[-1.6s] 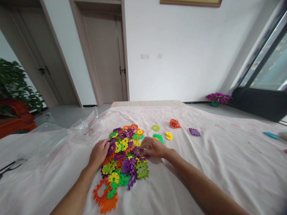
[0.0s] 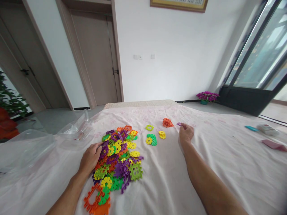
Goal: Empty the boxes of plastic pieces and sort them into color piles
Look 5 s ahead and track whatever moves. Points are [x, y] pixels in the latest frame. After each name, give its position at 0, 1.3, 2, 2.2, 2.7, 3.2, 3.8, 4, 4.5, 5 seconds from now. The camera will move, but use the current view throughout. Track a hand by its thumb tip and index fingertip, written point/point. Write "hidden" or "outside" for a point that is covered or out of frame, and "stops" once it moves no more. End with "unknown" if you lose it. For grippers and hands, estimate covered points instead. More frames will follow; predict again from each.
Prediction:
yellow snowflake disc: [149, 141] [149, 141] [149, 141] [149, 141] [149, 141] [149, 141] [149, 141] [149, 141] [145, 142] [161, 133]
yellow snowflake disc: hidden hidden [136, 151] [136, 151] [136, 151] [137, 150] [162, 133] [161, 133] hidden hidden
purple triangle piece: hidden [136, 155] [175, 132] [182, 128] [183, 129] [183, 129] [183, 129] [183, 129] [183, 129] hidden
right hand: [182, 127]/[181, 124] [143, 155]/[141, 154] unknown

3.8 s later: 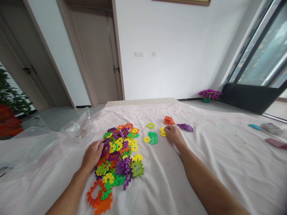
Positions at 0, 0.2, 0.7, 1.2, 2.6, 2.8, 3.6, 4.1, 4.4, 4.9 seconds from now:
yellow snowflake disc: [147, 140] [147, 140] [146, 140] [162, 131] hidden hidden hidden hidden hidden hidden
yellow snowflake disc: [138, 158] [138, 158] [138, 158] [138, 158] [141, 143] [155, 129] [160, 130] [163, 131] hidden hidden
yellow snowflake disc: hidden hidden hidden hidden hidden [134, 146] [134, 146] [134, 146] [134, 146] [138, 137]
right hand: [167, 129]/[166, 130] [165, 129]/[163, 129] [146, 139]/[147, 138] [165, 129]/[164, 129] [145, 142]/[144, 141] [157, 130]/[157, 130] [155, 136]/[155, 135] [139, 143]/[140, 138] [134, 149]/[136, 143] [141, 137]/[142, 137]

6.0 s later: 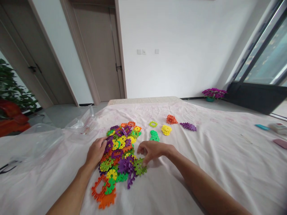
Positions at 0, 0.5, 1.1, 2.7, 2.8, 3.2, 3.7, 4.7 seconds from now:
lime green lattice square: [140, 167] [142, 154] [154, 120] [146, 118] stops
purple toothed piece: hidden hidden hidden [180, 123] [184, 125] [186, 126] [186, 126] hidden
purple lattice piece: hidden hidden hidden [135, 149] [135, 149] [135, 149] [136, 149] [188, 126]
heap of mixed plastic pieces: [121, 155] [121, 155] [118, 148] [119, 154] stops
left hand: [106, 140]/[108, 138] [143, 171]/[144, 169] [137, 157]/[143, 153] [107, 140]/[109, 137] stops
right hand: [144, 164]/[139, 153] [142, 152]/[142, 149] [157, 125]/[157, 123] [181, 123]/[180, 121] [186, 125]/[185, 121] [162, 125]/[160, 125] [138, 152]/[139, 148] [190, 128]/[191, 125]

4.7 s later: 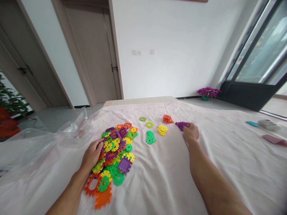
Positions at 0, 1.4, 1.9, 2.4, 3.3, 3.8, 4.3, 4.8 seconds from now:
yellow snowflake disc: [130, 157] [135, 143] [151, 131] [162, 129] hidden hidden hidden hidden
lime green frame piece: hidden hidden hidden hidden [131, 135] [132, 135] [140, 126] [145, 120]
right hand: [185, 128]/[186, 124] [138, 144]/[139, 144] [153, 132]/[152, 132] unknown

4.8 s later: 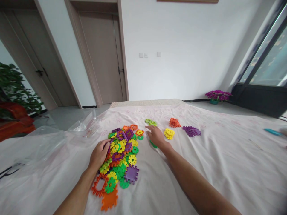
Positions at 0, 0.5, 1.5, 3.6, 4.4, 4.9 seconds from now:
small orange toothed piece: [139, 134] [140, 134] [141, 136] [171, 121] [174, 122] [174, 122]
yellow snowflake disc: [139, 132] [139, 132] [144, 132] [167, 132] [167, 132] hidden
green snowflake disc: [140, 137] [140, 137] [140, 137] [140, 137] [140, 137] [151, 138]
right hand: [148, 132]/[146, 128] [141, 137]/[141, 139] [146, 130]/[144, 131] [170, 123]/[169, 120] [142, 139]/[140, 140] [152, 135]/[149, 135]

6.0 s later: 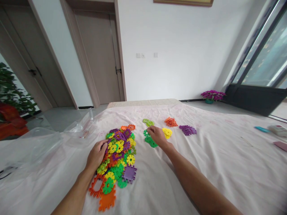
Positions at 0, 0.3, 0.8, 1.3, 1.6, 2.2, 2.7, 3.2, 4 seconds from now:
green snowflake disc: [147, 133] [152, 132] hidden hidden hidden hidden hidden hidden hidden
solid purple square tile: [129, 173] [129, 173] [129, 173] [129, 173] [130, 173] [142, 155] [140, 156] [135, 157] [135, 151]
heap of mixed plastic pieces: [118, 159] [118, 159] [118, 159] [118, 158] [118, 156] [121, 149] [120, 151] stops
left hand: [106, 143]/[108, 141] [106, 143]/[108, 141] [106, 143]/[108, 141] [108, 187]/[109, 152] [120, 187]/[119, 159] [127, 147]/[127, 138] [110, 142]/[113, 140] [104, 143]/[104, 142] [104, 144]/[104, 143]
right hand: [149, 131]/[148, 133] [155, 129]/[154, 132] [145, 134]/[145, 137] [132, 151]/[129, 141] [133, 150]/[129, 141] [134, 147]/[130, 140] [142, 144]/[135, 142] [134, 151]/[137, 156] [138, 156]/[135, 152]

